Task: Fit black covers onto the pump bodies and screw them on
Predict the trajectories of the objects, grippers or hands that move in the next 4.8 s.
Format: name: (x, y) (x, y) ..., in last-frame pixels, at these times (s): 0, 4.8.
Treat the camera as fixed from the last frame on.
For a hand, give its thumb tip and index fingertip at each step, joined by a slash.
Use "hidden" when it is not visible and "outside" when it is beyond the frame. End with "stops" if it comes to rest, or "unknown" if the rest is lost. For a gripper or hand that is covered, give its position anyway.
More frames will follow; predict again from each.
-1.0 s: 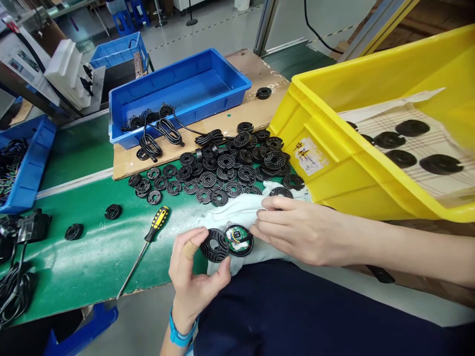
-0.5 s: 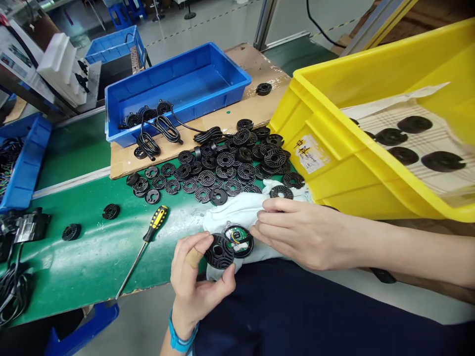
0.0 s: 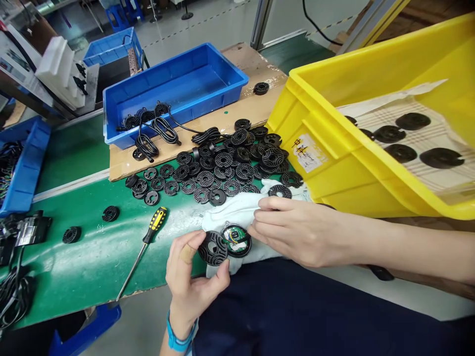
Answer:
round black slotted cover: (213, 247) (196, 228)
left hand: (220, 254)/(207, 235) (92, 210)/(72, 211)

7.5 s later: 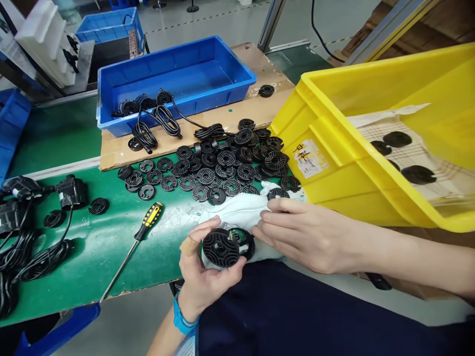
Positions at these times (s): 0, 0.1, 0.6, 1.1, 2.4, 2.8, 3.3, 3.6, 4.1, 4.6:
round black slotted cover: (220, 247) (220, 247) (240, 252) (242, 254) (245, 244) (244, 242) (244, 240) (242, 240) (241, 244) (240, 246)
left hand: (244, 259)/(216, 230) (243, 258)/(214, 231) (259, 262)/(225, 238) (258, 257)/(228, 237) (260, 251)/(239, 234) (269, 254)/(240, 224) (263, 250)/(248, 214) (259, 253)/(253, 217) (259, 247)/(256, 223) (258, 246)/(253, 227)
right hand: (266, 237)/(265, 240) (267, 235)/(264, 238) (265, 226)/(265, 230) (268, 229)/(257, 228) (270, 238)/(257, 231) (274, 240)/(263, 233) (273, 235)/(263, 232) (275, 236)/(261, 231) (271, 243)/(264, 239) (272, 239)/(256, 234)

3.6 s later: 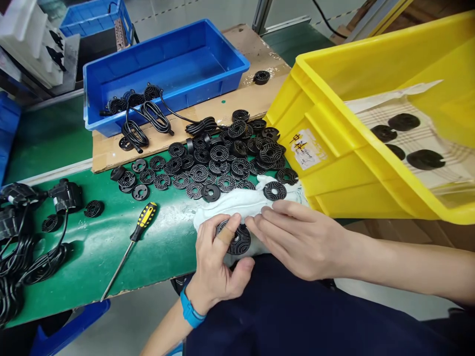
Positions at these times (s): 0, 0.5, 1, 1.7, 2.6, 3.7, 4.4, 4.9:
left hand: (249, 253)/(241, 216) (249, 246)/(245, 223) (248, 245)/(242, 226) (250, 243)/(243, 226) (253, 259)/(221, 218) (234, 226)/(243, 229) (234, 236)/(240, 224) (220, 235)/(233, 218)
right hand: (262, 236)/(251, 230) (258, 243)/(254, 237) (260, 239)/(246, 233) (261, 234)/(237, 219) (232, 244)/(214, 211) (235, 250)/(216, 200) (235, 237)/(217, 211) (230, 232)/(216, 221)

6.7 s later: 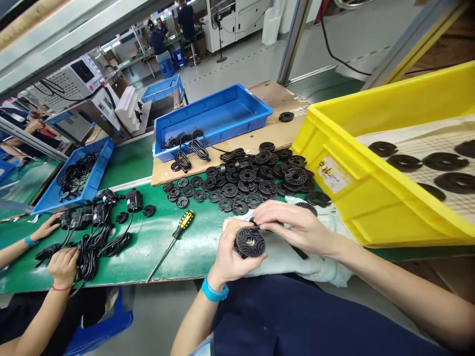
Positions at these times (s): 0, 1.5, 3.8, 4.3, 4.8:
black pump body with cable: (249, 244) (208, 128) (213, 125) stops
round black slotted cover: (249, 241) (204, 124) hidden hidden hidden
black pump body with cable: (134, 201) (134, 201) (249, 239) (257, 243) (265, 237)
left hand: (269, 255)/(253, 228) (155, 168)/(149, 169) (271, 259)/(254, 226) (267, 258)/(263, 229) (284, 255)/(261, 221)
right hand: (261, 225)/(255, 229) (203, 133)/(207, 133) (282, 234)/(273, 242) (271, 226)/(270, 237) (284, 219)/(290, 233)

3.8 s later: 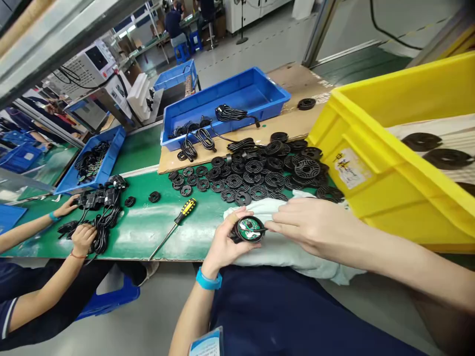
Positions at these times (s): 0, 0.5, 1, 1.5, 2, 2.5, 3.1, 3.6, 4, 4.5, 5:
black pump body with cable: (249, 229) (257, 234) (264, 228) (280, 235) (277, 232) (275, 232) (262, 227) (262, 231) (275, 235) (274, 229) (269, 228)
left hand: (266, 248)/(253, 216) (263, 247)/(262, 219) (279, 245)/(259, 211) (289, 248)/(273, 218) (286, 241)/(266, 216) (285, 239)/(267, 214) (278, 224)/(265, 213) unknown
right hand: (278, 224)/(269, 232) (268, 216)/(268, 228) (281, 209)/(287, 224) (292, 217)/(295, 227) (292, 215)/(285, 218) (290, 213)/(288, 217) (295, 220)/(297, 219) (293, 224)/(285, 219) (300, 216)/(290, 220) (293, 216)/(289, 221) (290, 214)/(287, 219)

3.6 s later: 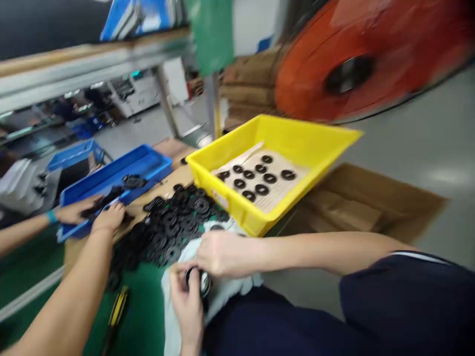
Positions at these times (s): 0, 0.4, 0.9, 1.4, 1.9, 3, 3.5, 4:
black pump body with cable: (197, 283) (193, 286) (190, 283) (186, 285) (185, 282) (188, 286) stops
round black slotted cover: hidden hidden hidden hidden (143, 286) (184, 284) stops
right hand: (203, 268)/(198, 267) (198, 263)/(197, 267) (195, 265)/(199, 268) stops

